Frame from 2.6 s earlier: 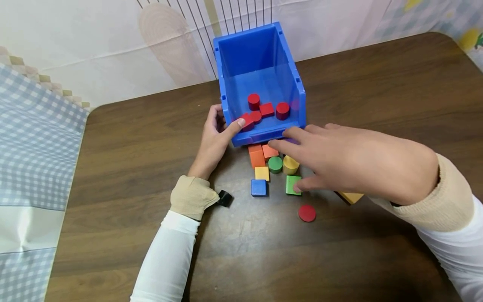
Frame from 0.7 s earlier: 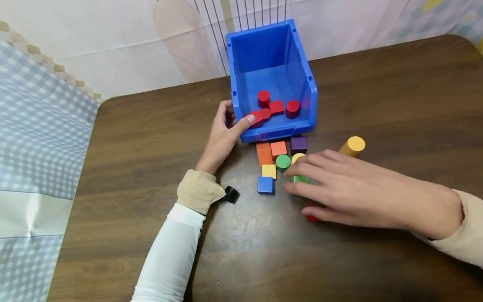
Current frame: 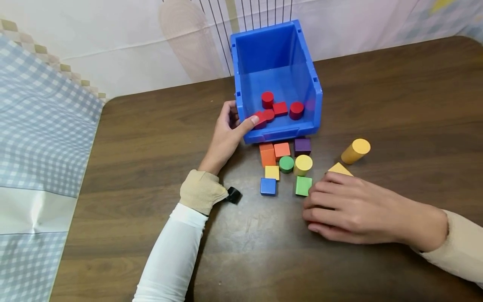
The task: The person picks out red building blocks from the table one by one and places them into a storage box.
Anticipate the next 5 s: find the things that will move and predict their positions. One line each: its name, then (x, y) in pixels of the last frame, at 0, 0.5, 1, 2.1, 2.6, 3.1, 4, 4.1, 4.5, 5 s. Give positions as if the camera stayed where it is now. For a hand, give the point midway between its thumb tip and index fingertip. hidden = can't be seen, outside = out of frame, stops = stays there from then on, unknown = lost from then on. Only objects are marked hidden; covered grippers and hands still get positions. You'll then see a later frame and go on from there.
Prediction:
wide red cylinder block: (315, 219) (314, 220) (315, 216) (313, 219) (313, 213) (311, 204) (313, 191) (314, 188) (313, 178) (309, 168)
right hand: (308, 223) (312, 220) (311, 219) (309, 219) (311, 212) (313, 205) (314, 195) (316, 193) (312, 183) (310, 174)

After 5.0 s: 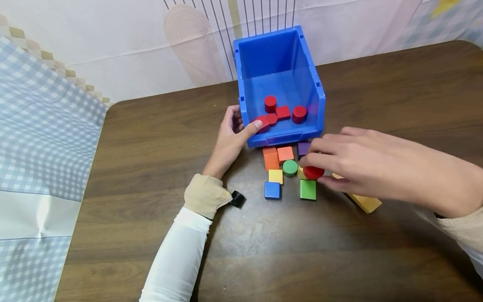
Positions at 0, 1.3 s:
wide red cylinder block: (313, 171) (296, 128)
right hand: (314, 177) (298, 137)

